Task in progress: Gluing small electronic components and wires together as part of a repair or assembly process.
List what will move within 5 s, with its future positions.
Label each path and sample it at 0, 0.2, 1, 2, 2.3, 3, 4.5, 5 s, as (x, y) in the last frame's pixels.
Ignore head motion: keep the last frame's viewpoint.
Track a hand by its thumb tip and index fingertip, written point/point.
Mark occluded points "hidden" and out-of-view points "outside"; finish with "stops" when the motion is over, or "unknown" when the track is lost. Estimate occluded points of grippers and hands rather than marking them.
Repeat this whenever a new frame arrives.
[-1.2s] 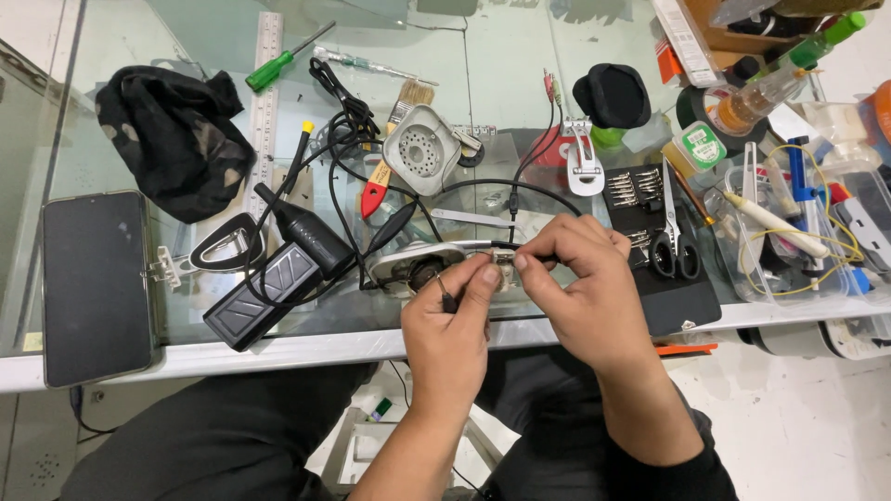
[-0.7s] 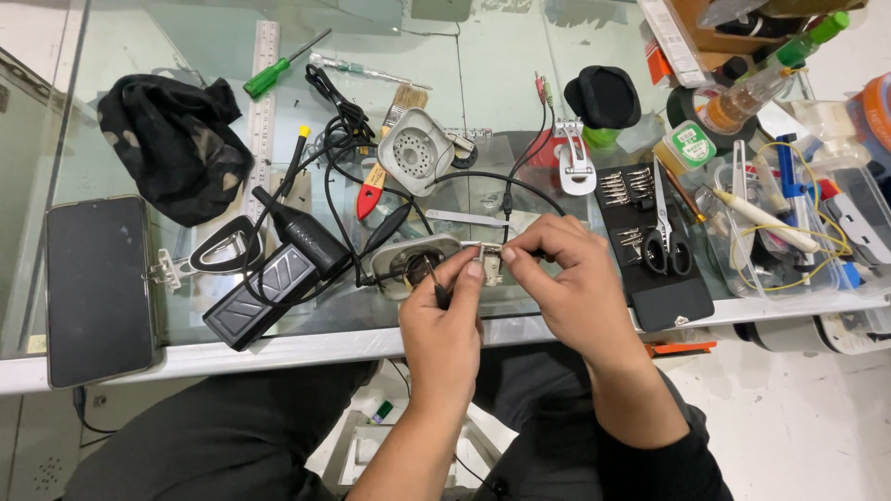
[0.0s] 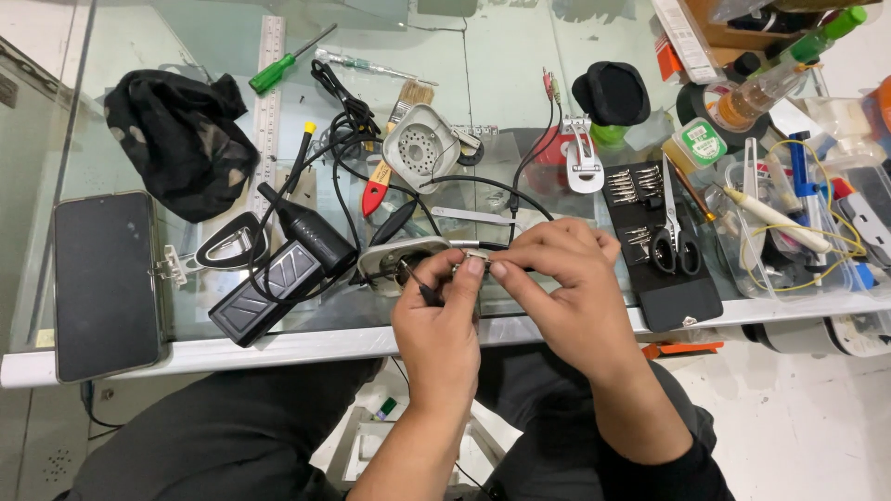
small black precision screwdriver: (426, 291) (430, 291) (430, 297) (429, 287) (422, 298) (423, 301) hidden (290, 291)
orange and white glue box: (668, 61) (668, 61) (668, 61) (668, 61) (668, 61) (668, 61) hidden (677, 12)
flat blue and white card package: (685, 39) (685, 39) (685, 39) (685, 39) (685, 39) (685, 39) outside outside
left hand: (474, 258)/(465, 252) (478, 261)/(470, 256) (465, 263)/(468, 242) (471, 267)/(468, 248) (467, 291)/(460, 273) (440, 304)/(442, 273) unknown
right hand: (495, 264)/(487, 264) (501, 264)/(488, 260) (504, 255)/(499, 255) (498, 249)/(495, 255) (494, 271)/(491, 279) (480, 267)/(476, 264) (638, 19)/(663, 43) (671, 19)/(699, 7)

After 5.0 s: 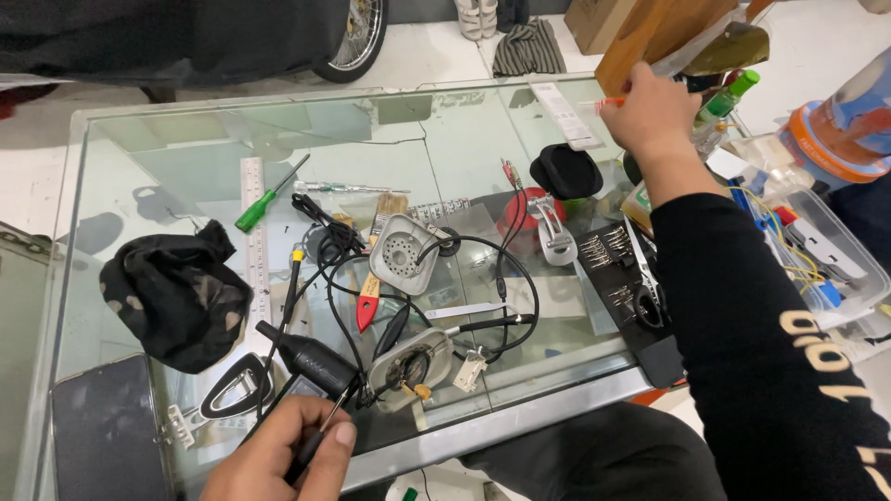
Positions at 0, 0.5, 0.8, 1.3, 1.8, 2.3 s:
small black precision screwdriver: (315, 438) (386, 277) (363, 311) (357, 314) (380, 322) (379, 328)
orange and white glue box: (611, 104) (492, 301) (460, 355) (451, 357) (458, 344) (457, 346)
left hand: (351, 422)/(347, 439) (413, 279)/(413, 236) (394, 300)/(424, 297) (391, 299)/(413, 300) (411, 310)/(427, 333) (411, 317)/(421, 337)
right hand: (607, 108)/(628, 96) (516, 342)/(584, 278) (560, 402)/(532, 384) (510, 398)/(509, 364) (511, 382)/(504, 363) (508, 350)/(507, 333)

